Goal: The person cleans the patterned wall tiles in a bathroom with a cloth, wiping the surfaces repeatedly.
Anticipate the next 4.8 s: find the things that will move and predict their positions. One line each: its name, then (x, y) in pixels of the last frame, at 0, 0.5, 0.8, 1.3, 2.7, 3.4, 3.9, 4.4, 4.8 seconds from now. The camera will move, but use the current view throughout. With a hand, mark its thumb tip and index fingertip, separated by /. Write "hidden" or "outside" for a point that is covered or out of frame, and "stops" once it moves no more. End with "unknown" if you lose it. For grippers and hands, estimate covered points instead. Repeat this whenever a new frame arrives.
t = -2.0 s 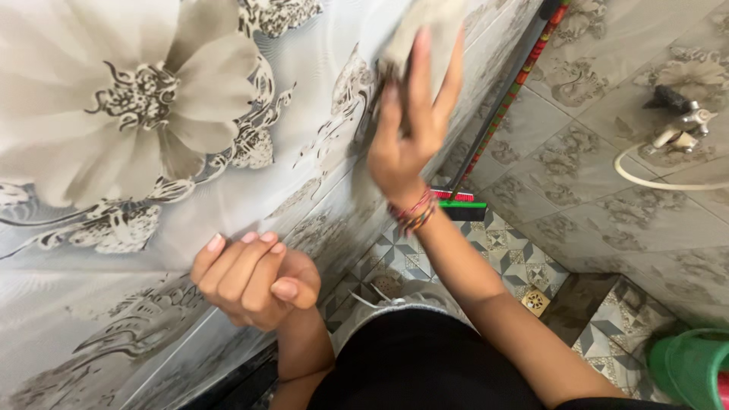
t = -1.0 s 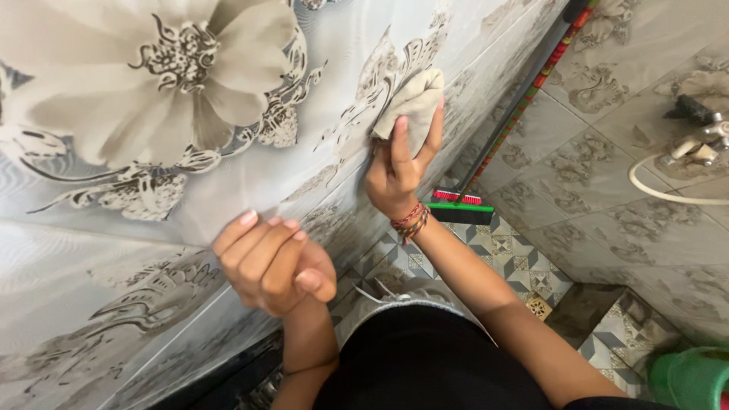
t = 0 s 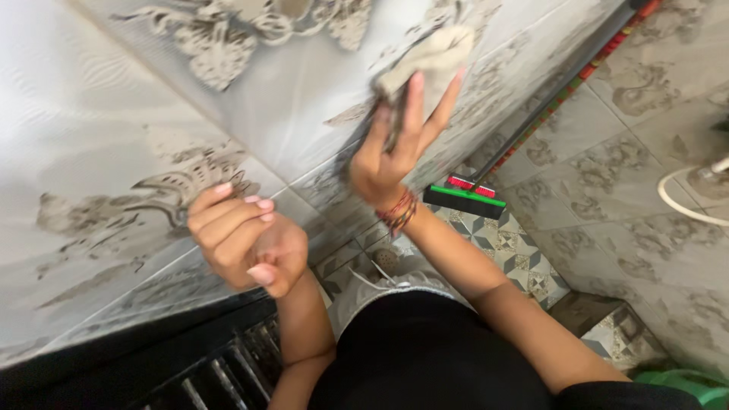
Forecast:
beige cleaning cloth: (428, 63) (367, 80) (301, 166) (325, 83) (269, 123) (256, 129) outside outside (362, 87)
left hand: (253, 267)/(265, 216) (239, 273)/(236, 227) (242, 281)/(236, 229) (232, 273)/(235, 220) (277, 255)/(282, 206) (263, 261)/(231, 248) (258, 255)/(233, 238) (218, 229)/(222, 214) (227, 229)/(231, 214)
right hand: (386, 113)/(410, 90) (357, 117)/(354, 104) (286, 186)/(280, 184) (313, 121)/(308, 114) (253, 176)/(234, 157) (242, 164)/(231, 170) (342, 40)/outside outside (343, 129)/(354, 96)

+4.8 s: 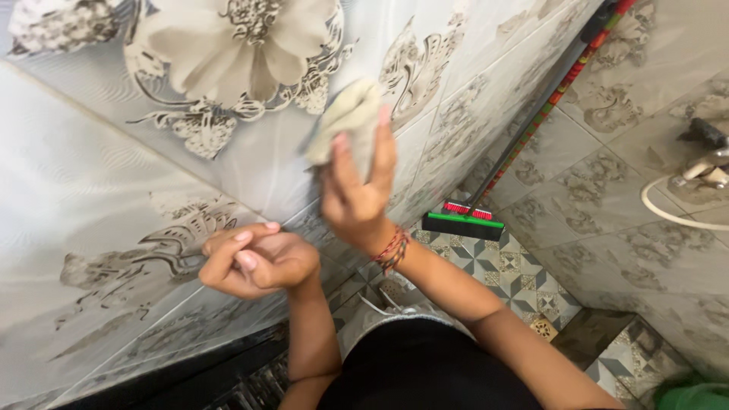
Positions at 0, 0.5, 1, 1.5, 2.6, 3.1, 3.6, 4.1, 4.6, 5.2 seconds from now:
beige cleaning cloth: (347, 120) (429, 59) (390, 88) (318, 159) (402, 98) (289, 216) (438, 96) (312, 203) (405, 120) (367, 161)
left hand: (238, 251)/(241, 238) (240, 252)/(245, 235) (228, 266)/(234, 246) (222, 269)/(229, 250) (233, 265)/(237, 249) (233, 268)/(236, 253) (238, 257)/(247, 244) (238, 256)/(255, 237) (228, 247)/(249, 231) (227, 250)/(245, 233)
right hand: (335, 156)/(340, 127) (399, 89)/(443, 55) (375, 116)/(382, 95) (329, 172)/(322, 162) (387, 133)/(408, 100) (284, 234)/(275, 233) (427, 108)/(460, 89) (315, 215)/(311, 212) (376, 148)/(409, 128) (349, 184)/(376, 165)

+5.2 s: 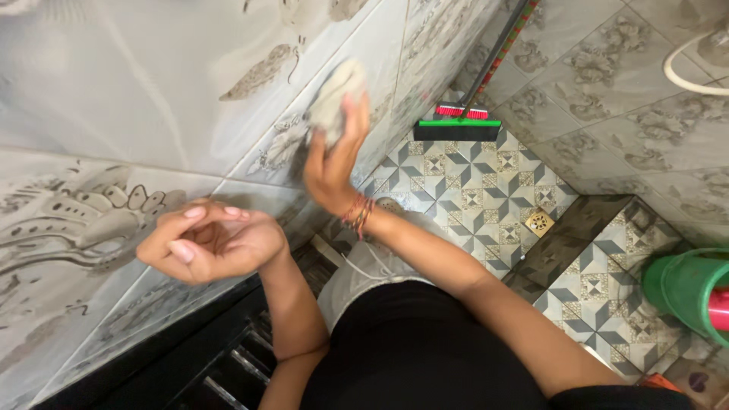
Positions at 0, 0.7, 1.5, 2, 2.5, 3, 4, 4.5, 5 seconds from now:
beige cleaning cloth: (336, 97) (300, 112) (329, 97) (313, 125) (338, 126) (313, 115) (349, 90) (385, 103) (332, 80)
left hand: (167, 246)/(189, 218) (171, 233)/(192, 209) (159, 255)/(182, 231) (188, 245)/(203, 225) (205, 230)/(218, 213) (224, 217)/(235, 200) (297, 170)/(307, 157) (306, 168)/(315, 156) (307, 165)/(314, 155)
right hand: (320, 130)/(347, 101) (294, 147)/(310, 106) (310, 124)/(350, 90) (294, 147)/(329, 125) (335, 127)/(364, 109) (293, 138)/(324, 110) (335, 106)/(367, 78) (377, 107)/(403, 90) (317, 111)/(354, 76)

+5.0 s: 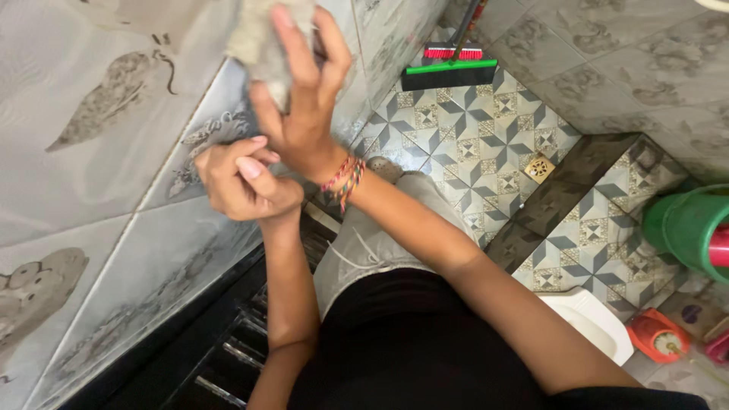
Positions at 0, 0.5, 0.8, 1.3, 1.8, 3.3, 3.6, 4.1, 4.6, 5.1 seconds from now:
beige cleaning cloth: (268, 40) (351, 66) (321, 67) (349, 67) (311, 86) (331, 85) (355, 73) (245, 146) (269, 151) (314, 137)
left hand: (247, 153)/(257, 138) (243, 161)/(254, 145) (244, 163)/(256, 148) (243, 172)/(255, 158) (228, 172)/(239, 157) (209, 221)/(220, 201) (162, 252)/(174, 228) (153, 250)/(164, 227) (170, 253)/(180, 228) (213, 199)/(222, 182)
right hand: (258, 81)/(291, 33) (343, 76)/(371, 50) (311, 90)/(348, 57) (332, 84)/(359, 60) (304, 104)/(334, 75) (322, 88)/(347, 79) (358, 67)/(364, 65) (259, 132)/(261, 129) (275, 132)/(286, 132) (317, 125)/(327, 125)

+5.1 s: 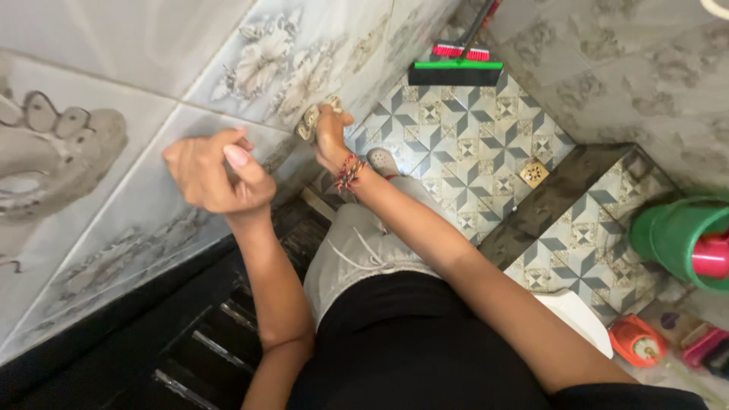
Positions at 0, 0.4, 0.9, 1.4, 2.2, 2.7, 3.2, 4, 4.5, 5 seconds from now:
beige cleaning cloth: (317, 118) (318, 119) (267, 135) (308, 128) (333, 119) (355, 96) (392, 54) (353, 84) (371, 76) (363, 79)
left hand: (230, 143)/(239, 129) (222, 133)/(233, 121) (233, 141)/(240, 128) (257, 140)/(263, 126) (260, 145)/(257, 131) (238, 152)/(236, 134) (245, 152)/(244, 136) (251, 153)/(246, 136) (243, 160)/(239, 144) (232, 158)/(229, 140)
right hand: (322, 107)/(331, 109) (321, 110)/(332, 111) (281, 125)/(284, 130) (321, 118)/(324, 125) (335, 115)/(344, 115) (362, 79)/(370, 81) (397, 49)/(405, 48) (338, 102)/(366, 83) (361, 86)/(385, 74) (379, 63)/(391, 79)

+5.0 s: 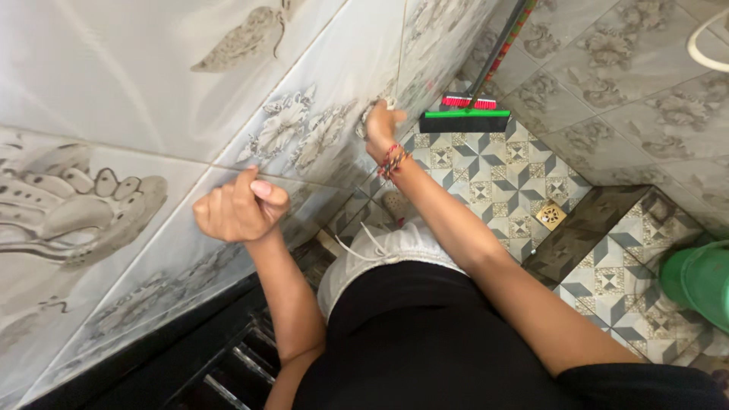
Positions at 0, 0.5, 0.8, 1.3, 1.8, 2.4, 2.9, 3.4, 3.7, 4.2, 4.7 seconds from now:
beige cleaning cloth: (371, 115) (291, 111) (377, 2) (230, 140) outside outside (301, 146) (243, 155) (269, 178) (316, 36) (311, 148)
left hand: (249, 180)/(247, 166) (273, 199)/(264, 164) (268, 204)/(264, 167) (272, 210)/(271, 187) (248, 228)/(267, 186) (253, 257)/(262, 190) (227, 280)/(249, 212) (189, 310)/(183, 256) (203, 293)/(185, 240) (193, 265)/(183, 221) (191, 263)/(180, 221)
right hand: (385, 100)/(397, 114) (293, 131)/(315, 98) (341, 53)/(384, 11) (237, 188)/(227, 164) outside (301, 36)/outside (295, 162)/(288, 181) (247, 170)/(230, 159) (281, 196)/(264, 205) (299, 84)/(313, 62) (312, 168)/(300, 183)

